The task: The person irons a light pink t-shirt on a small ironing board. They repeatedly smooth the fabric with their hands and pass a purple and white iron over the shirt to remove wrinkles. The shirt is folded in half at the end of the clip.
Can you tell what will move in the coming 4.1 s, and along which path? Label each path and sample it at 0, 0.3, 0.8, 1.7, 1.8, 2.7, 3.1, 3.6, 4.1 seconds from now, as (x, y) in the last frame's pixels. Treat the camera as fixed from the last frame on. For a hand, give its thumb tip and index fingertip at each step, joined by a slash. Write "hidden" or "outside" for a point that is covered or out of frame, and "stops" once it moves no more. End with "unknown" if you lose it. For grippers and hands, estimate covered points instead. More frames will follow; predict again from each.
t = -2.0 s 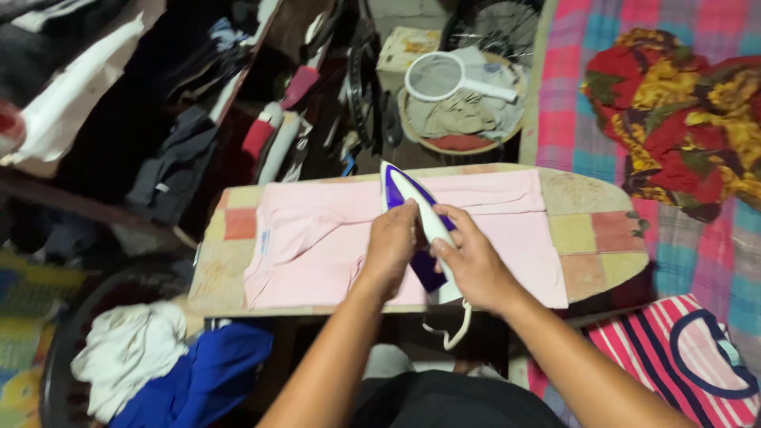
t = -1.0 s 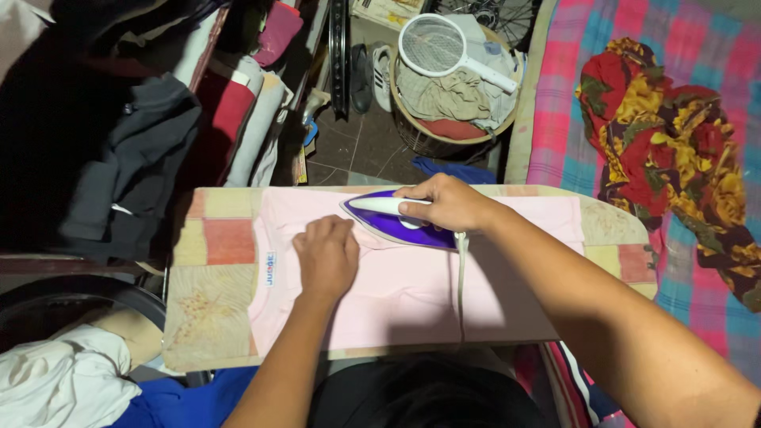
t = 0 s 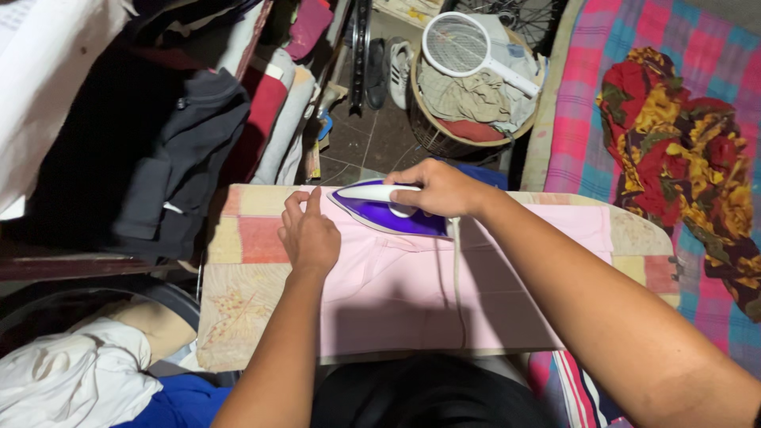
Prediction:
purple and white iron: (392, 209) (392, 209) (382, 209) (391, 208) (381, 206) (383, 213) (428, 226) (493, 254) (499, 256)
left hand: (324, 222)/(316, 191) (323, 224)/(312, 189) (326, 225)/(308, 189) (329, 222)/(313, 188) (329, 222)/(313, 187) (327, 223)/(312, 187) (315, 224)/(302, 187) (386, 233)/(382, 229) (439, 291)/(437, 260)
right hand: (392, 198)/(382, 188) (393, 194)/(383, 184) (381, 189)/(378, 186) (393, 191)/(389, 193) (379, 185)/(379, 194) (382, 192)/(377, 193) (432, 204)/(433, 208) (500, 232)/(492, 222) (495, 231)/(486, 217)

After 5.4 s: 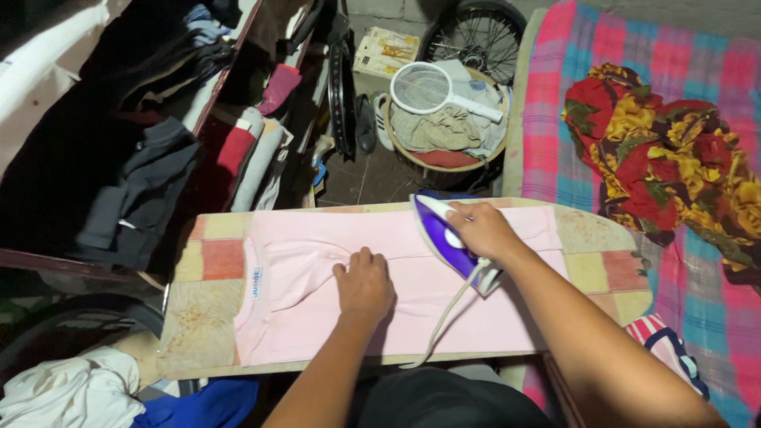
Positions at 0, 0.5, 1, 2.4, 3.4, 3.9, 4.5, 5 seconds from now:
purple and white iron: (453, 240) (514, 251) (426, 247) (425, 250) (524, 248) (463, 244) (500, 241) (475, 242)
left hand: (384, 276)/(379, 266) (381, 271)/(373, 268) (385, 274)/(380, 267) (298, 133)/(315, 134) (405, 283)/(401, 253) (405, 282)/(399, 251) stops
right hand: (449, 215)/(447, 207) (515, 224)/(507, 221) (421, 222)/(423, 217) (418, 223)/(421, 216) (528, 216)/(523, 212) (461, 218)/(459, 212) (504, 215)/(496, 211) (476, 216)/(473, 207)

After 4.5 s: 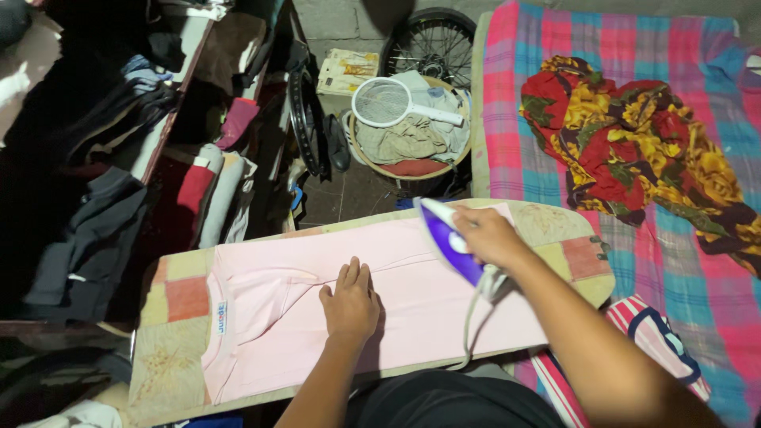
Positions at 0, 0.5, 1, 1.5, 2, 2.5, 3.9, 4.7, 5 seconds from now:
purple and white iron: (457, 244) (432, 248) (444, 247) (421, 254) (426, 251) (481, 248) (414, 250) (496, 244) (415, 250)
right hand: (455, 219)/(451, 214) (427, 223)/(428, 213) (437, 222)/(437, 214) (415, 230)/(416, 221) (420, 230)/(422, 221) (482, 219)/(478, 215) (406, 226)/(407, 216) (494, 215)/(492, 209) (409, 225)/(409, 217)

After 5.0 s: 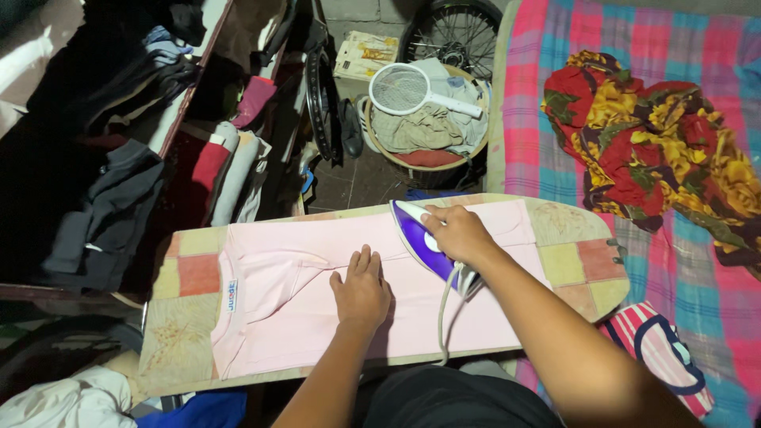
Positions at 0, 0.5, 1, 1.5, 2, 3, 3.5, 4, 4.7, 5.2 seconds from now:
purple and white iron: (430, 243) (519, 239) (441, 241) (468, 230) (440, 244) (320, 225) (289, 216) (290, 218) (290, 216) (335, 219)
left hand: (380, 283)/(374, 255) (381, 285)/(375, 256) (380, 283)/(373, 255) (380, 284)/(372, 255) (340, 261)/(335, 254) (266, 232)/(258, 223) (260, 234)/(248, 214) (262, 237)/(250, 213) (272, 237)/(248, 210) (269, 237)/(248, 211)
right hand: (426, 217)/(426, 209) (524, 208)/(519, 208) (438, 215)/(438, 208) (467, 207)/(467, 199) (435, 221)/(436, 214) (308, 208)/(314, 216) (274, 198)/(288, 211) (274, 198)/(279, 200) (273, 197)/(278, 199) (324, 196)/(331, 196)

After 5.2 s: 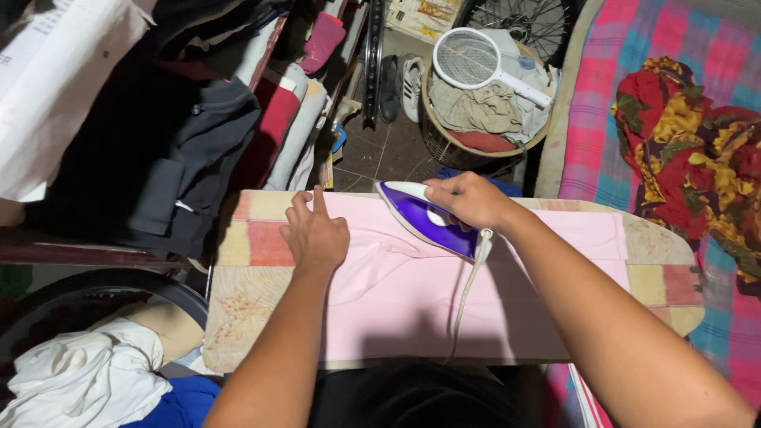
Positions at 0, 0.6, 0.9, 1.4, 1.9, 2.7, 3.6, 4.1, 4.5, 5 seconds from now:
purple and white iron: (430, 219) (527, 248) (568, 262) (504, 252) (562, 258) (523, 257) (519, 253) (522, 242) (543, 252) (523, 249)
left hand: (338, 222)/(316, 188) (453, 276)/(448, 254) (444, 288)/(437, 260) (452, 292)/(447, 260) (442, 287)/(433, 269) (441, 290)/(431, 262) (449, 294)/(443, 259) (444, 288)/(432, 256) stops
right hand: (427, 191)/(424, 191) (530, 221)/(519, 211) (577, 236)/(559, 225) (503, 228)/(492, 218) (574, 231)/(558, 225) (526, 230)/(515, 222) (524, 226)/(512, 219) (526, 217)/(516, 206) (551, 222)/(537, 217) (528, 224)/(523, 209)

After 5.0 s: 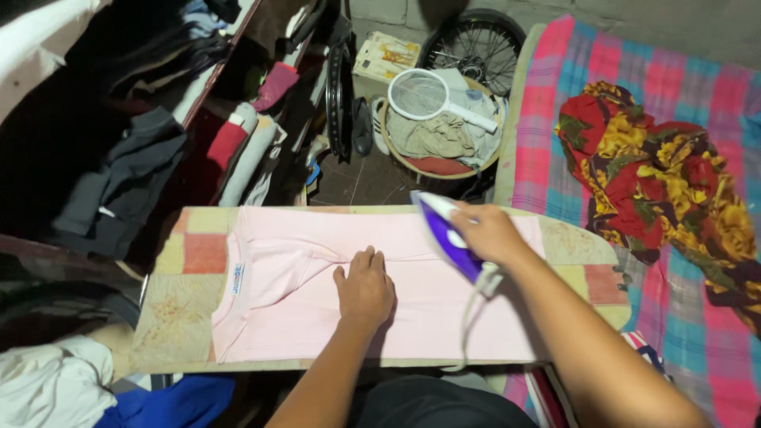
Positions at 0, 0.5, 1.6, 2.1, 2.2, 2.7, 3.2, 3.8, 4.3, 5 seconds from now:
purple and white iron: (453, 238) (510, 245) (570, 254) (467, 240) (491, 236) (502, 236) (488, 262) (435, 246) (423, 247) (423, 248)
right hand: (452, 214)/(452, 203) (516, 217)/(511, 223) (581, 220)/(571, 226) (465, 209)/(465, 209) (495, 205)/(492, 209) (508, 211)/(502, 213) (492, 239)/(491, 232) (435, 224)/(435, 217) (418, 216)/(420, 220) (418, 217)/(419, 217)

